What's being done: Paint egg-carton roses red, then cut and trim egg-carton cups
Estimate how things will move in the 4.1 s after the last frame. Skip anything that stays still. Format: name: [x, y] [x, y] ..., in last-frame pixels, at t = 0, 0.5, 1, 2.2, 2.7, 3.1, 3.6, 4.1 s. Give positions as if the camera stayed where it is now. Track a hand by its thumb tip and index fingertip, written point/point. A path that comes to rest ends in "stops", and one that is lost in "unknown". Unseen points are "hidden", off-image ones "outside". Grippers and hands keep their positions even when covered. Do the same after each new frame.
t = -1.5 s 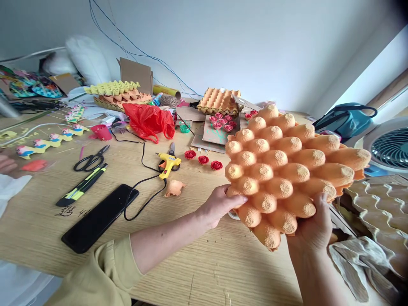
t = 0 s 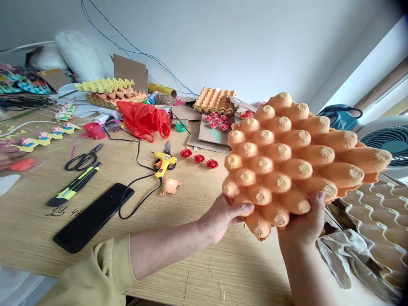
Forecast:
large orange egg tray: [293, 163] [284, 168] [276, 173] [276, 173] [311, 169] [299, 168] [290, 162] [274, 168]
three-cup egg-carton strip: hidden hidden hidden hidden [230, 211] [191, 196] [184, 192] [176, 187]
left hand: [258, 207]/[256, 191] [260, 209]/[254, 186] [262, 210]/[257, 183] [270, 228]/[269, 197] [235, 239]/[236, 218] [191, 207]/[192, 185] [213, 193]/[211, 168] [225, 155]/[222, 155]
right hand: [317, 196]/[321, 178] [313, 197]/[324, 177] [310, 190]/[307, 174] [312, 188]/[306, 172] [355, 189]/[339, 174] [337, 190]/[325, 171] [319, 195]/[311, 176] [295, 208]/[280, 184]

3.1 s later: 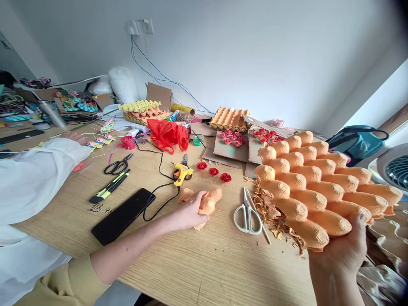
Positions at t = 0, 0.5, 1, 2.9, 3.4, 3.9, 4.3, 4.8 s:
large orange egg tray: [316, 187] [306, 181] [289, 186] [290, 211] [284, 196] [282, 198] [286, 199] [291, 203]
three-cup egg-carton strip: [207, 206] [201, 200] [195, 195] stops
left hand: [205, 217]/[207, 195] [228, 205]/[227, 181] [241, 169]/[237, 169] [234, 161]/[238, 166] [243, 176]/[240, 171] [244, 175]/[238, 176] [243, 176]/[235, 178] [250, 181]/[240, 183]
right hand: [359, 213]/[344, 193] [340, 217]/[330, 196] [313, 228]/[296, 202] unknown

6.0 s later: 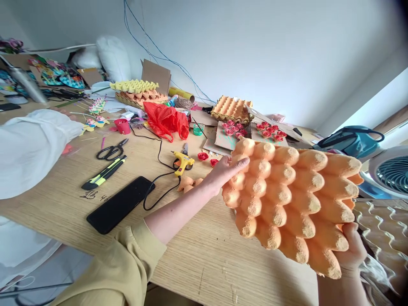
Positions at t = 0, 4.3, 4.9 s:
large orange egg tray: [290, 200] [345, 218] [345, 218]
long orange egg-carton strip: hidden [226, 234] [232, 222]
right hand: [351, 221]/[330, 209] [241, 208]/[243, 205] [227, 218]/[228, 200]

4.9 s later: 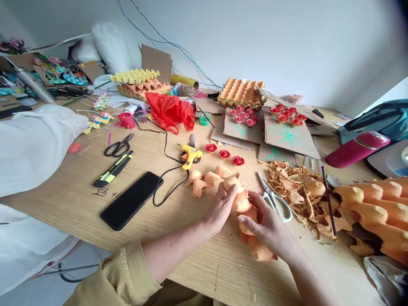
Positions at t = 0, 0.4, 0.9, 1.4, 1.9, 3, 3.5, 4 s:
long orange egg-carton strip: [247, 219] [262, 235] [268, 241] [296, 256] [271, 236] [254, 225] [276, 246] [270, 219]
orange egg-carton cup: hidden hidden hidden [236, 202] [240, 193] hidden hidden [237, 191]
orange egg-carton cup: hidden hidden hidden hidden hidden hidden [232, 193] [239, 213]
left hand: [238, 184]/[237, 183] [253, 205]/[242, 192] [252, 211]/[249, 201] [240, 195]/[249, 200] [242, 198]/[249, 184] [253, 210]/[245, 192] [238, 186]/[237, 182] [246, 224]/[246, 212]
right hand: [241, 215]/[241, 195] [256, 229]/[244, 220] [268, 236]/[249, 231] [291, 237]/[264, 229] [265, 217]/[257, 214] [256, 227]/[248, 223] [284, 243]/[257, 227] [278, 215]/[260, 199]

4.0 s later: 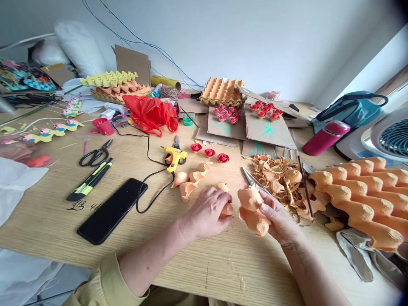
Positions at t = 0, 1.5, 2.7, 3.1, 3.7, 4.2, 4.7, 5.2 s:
three-cup egg-carton strip: [194, 178] [194, 178] [194, 178] [194, 178] [194, 178] [200, 173] [236, 190] [241, 198]
long orange egg-carton strip: [253, 211] [238, 220] [251, 234] [244, 220] [239, 209] [242, 209] stops
orange egg-carton cup: [226, 209] hidden [221, 234] stops
orange egg-carton cup: hidden [226, 204] [227, 206] [211, 187] [217, 202] [213, 206] stops
left hand: [233, 219]/[233, 207] [238, 210]/[228, 193] [234, 209]/[233, 196] [217, 177]/[216, 174] [223, 203]/[227, 202] [198, 181]/[199, 170] [223, 190]/[232, 184] [232, 213]/[223, 166]
right hand: [259, 206]/[244, 192] [257, 230]/[248, 226] [256, 230]/[243, 222] unknown

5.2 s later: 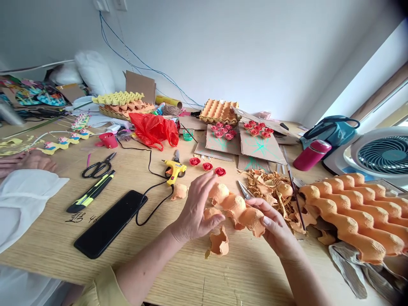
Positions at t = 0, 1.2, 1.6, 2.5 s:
three-cup egg-carton strip: [235, 208] [235, 234] [237, 240] [242, 260]
left hand: [228, 223]/[220, 180] [232, 225]/[226, 205] [228, 222]/[230, 209] [224, 242]/[224, 228]
right hand: [260, 219]/[246, 204] [248, 249]/[244, 241] [257, 256]/[241, 245] [268, 286]/[248, 266]

